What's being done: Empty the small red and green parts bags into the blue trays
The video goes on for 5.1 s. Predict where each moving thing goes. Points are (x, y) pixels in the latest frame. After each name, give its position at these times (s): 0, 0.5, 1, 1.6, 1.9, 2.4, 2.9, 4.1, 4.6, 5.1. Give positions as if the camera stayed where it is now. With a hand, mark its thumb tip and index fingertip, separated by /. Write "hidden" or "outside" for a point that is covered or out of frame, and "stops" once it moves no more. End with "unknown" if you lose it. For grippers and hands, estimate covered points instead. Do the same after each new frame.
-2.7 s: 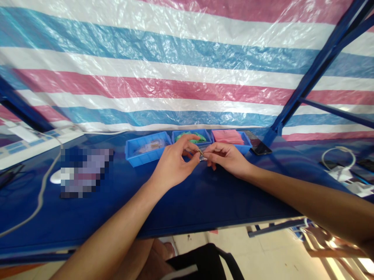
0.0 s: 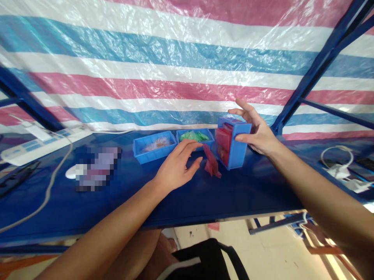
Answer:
blue plastic tray: (234, 142) (213, 147) (210, 159) (234, 122) (233, 130) (228, 136) stops
stack of red bags: (223, 145) (212, 163) (212, 163) (212, 163) (212, 163) (212, 163) (206, 165) (200, 163) (201, 163) (204, 156)
left hand: (201, 160)/(204, 148) (185, 160)/(201, 148) (195, 161)/(206, 148) (208, 183)/(218, 160) (207, 178)/(215, 158) (201, 172)/(212, 159) (199, 174)/(209, 159) (160, 143)/(157, 140) (188, 174)/(196, 152) (192, 158)/(198, 148)
right hand: (235, 141)/(236, 101) (213, 165)/(211, 125) (211, 174)/(201, 144) (249, 110)/(233, 116) (234, 122)/(232, 124) (231, 128)/(231, 126) (215, 168)/(209, 156) (206, 179)/(194, 153) (208, 171)/(195, 155) (203, 167)/(198, 151)

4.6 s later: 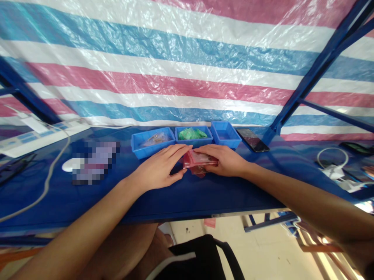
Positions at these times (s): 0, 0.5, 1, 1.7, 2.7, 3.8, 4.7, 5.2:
blue plastic tray: (225, 135) (225, 135) (225, 135) (225, 135) (225, 135) (225, 135) (223, 133) (229, 141)
stack of red bags: (199, 159) (202, 152) (208, 138) (210, 136) (196, 162) (196, 171) (192, 173) (192, 173)
red bag of metal parts: hidden (202, 173) (202, 173) (203, 173) (199, 161) (199, 174) (199, 180) (199, 180)
left hand: (185, 170)/(194, 149) (190, 154)/(196, 144) (185, 178)/(203, 168) (196, 170)/(198, 161) (184, 161)/(183, 145) (194, 182)/(198, 157) (181, 146)/(184, 141) (182, 144)/(183, 141)
right hand: (205, 167)/(193, 151) (200, 164)/(196, 147) (208, 147)/(208, 133) (209, 146)/(210, 133) (203, 175)/(193, 153) (208, 160)/(200, 147) (228, 140)/(222, 130) (230, 149)/(233, 148)

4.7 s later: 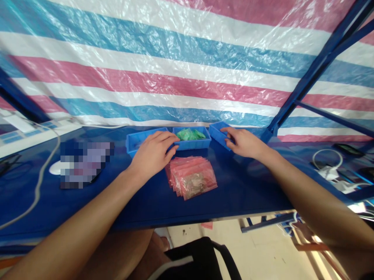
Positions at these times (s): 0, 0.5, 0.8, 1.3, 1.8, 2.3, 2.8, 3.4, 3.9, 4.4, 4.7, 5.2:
blue plastic tray: (223, 135) (228, 143) (228, 142) (230, 141) (233, 140) stops
blue plastic tray: (192, 138) (192, 138) (192, 138) (205, 134) (232, 133) (224, 143) (217, 145) (245, 128) (259, 125) (228, 118) (184, 102) (189, 127)
stack of red bags: (191, 175) (191, 175) (191, 175) (191, 175) (195, 178) (186, 181) stops
red bag of metal parts: (197, 183) (197, 183) (197, 183) (197, 183) (197, 187) (187, 189) stops
bunch of green bags: (191, 135) (191, 135) (191, 135) (204, 130) (228, 129) (207, 152) (219, 159) stops
clear bag of dark pins: hidden hidden hidden hidden hidden (210, 172) (215, 181) stops
left hand: (179, 147)/(182, 142) (180, 145)/(181, 142) (179, 144)/(181, 143) (186, 143)/(188, 140) (202, 171)/(203, 155) (190, 175)/(200, 139) (193, 177)/(203, 162) (189, 169)/(199, 146) (190, 158)/(197, 143) (216, 143)/(217, 134) (184, 125)/(190, 115) (181, 137)/(187, 136)
right hand: (227, 141)/(221, 131) (229, 151)/(232, 149) (226, 149)/(227, 145) (220, 151)/(222, 112) (244, 138)/(238, 103) (227, 147)/(235, 99) (212, 156)/(219, 113) (245, 127)/(245, 94) (253, 125)/(252, 92) unknown

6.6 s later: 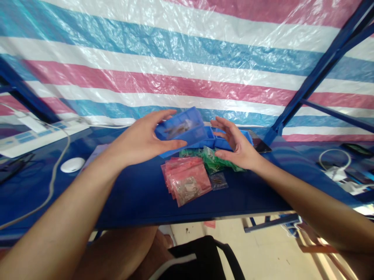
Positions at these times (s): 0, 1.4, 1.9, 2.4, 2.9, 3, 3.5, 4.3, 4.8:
blue plastic tray: (181, 131) (240, 124) (183, 114) (156, 139) stops
bunch of clear parts bags: (180, 128) (197, 153) stops
left hand: (185, 143)/(177, 112) (214, 153)/(213, 138) (185, 134)/(193, 122) (151, 147)/(159, 144) (183, 141)/(187, 139) (184, 142)/(188, 140) (184, 143)/(188, 140) (170, 138)/(174, 133) (168, 140)/(173, 136)
right hand: (215, 154)/(215, 119) (247, 130)/(252, 100) (229, 134)/(234, 108) (220, 143)/(213, 136) (221, 143)/(210, 139) (222, 143)/(210, 139) (219, 144)/(210, 140) (220, 140)/(215, 137) (218, 140)/(213, 135)

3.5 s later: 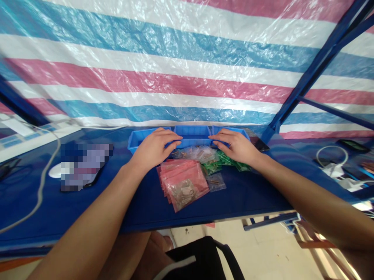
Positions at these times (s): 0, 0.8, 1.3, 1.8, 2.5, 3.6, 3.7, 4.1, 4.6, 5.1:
small translucent red bag: hidden hidden hidden hidden hidden (182, 174) (184, 165) (190, 138) (189, 144) (191, 142)
left hand: (180, 143)/(184, 140) (165, 138)/(169, 133) (163, 141)/(168, 136) (171, 152)/(179, 147) (170, 152)/(178, 149) (168, 145)/(174, 141) (169, 139)/(176, 133) (183, 134)/(186, 116) (181, 157)/(188, 141) (178, 153)/(185, 144)
right hand: (217, 144)/(208, 139) (217, 140)/(213, 136) (215, 139)/(210, 134) (215, 147)/(206, 132) (198, 190)/(190, 166) (195, 171)/(193, 169) (197, 160)/(195, 160) (193, 127)/(191, 126) (197, 138)/(198, 130) (198, 138)/(194, 132)

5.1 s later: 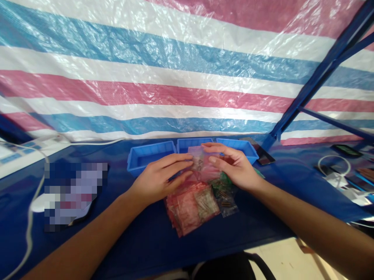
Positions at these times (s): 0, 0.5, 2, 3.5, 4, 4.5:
small translucent red bag: (202, 163) (197, 168) (202, 157) hidden (154, 157) (154, 157)
left hand: (188, 175)/(196, 166) (181, 163)/(186, 159) (190, 171)/(193, 161) (171, 160)/(179, 157) (186, 174)/(194, 166) (187, 170)/(192, 163)
right hand: (210, 160)/(204, 151) (212, 169)/(205, 158) (213, 159)/(214, 137) (202, 181)/(199, 182) (205, 171)/(195, 167) (206, 170)/(199, 168)

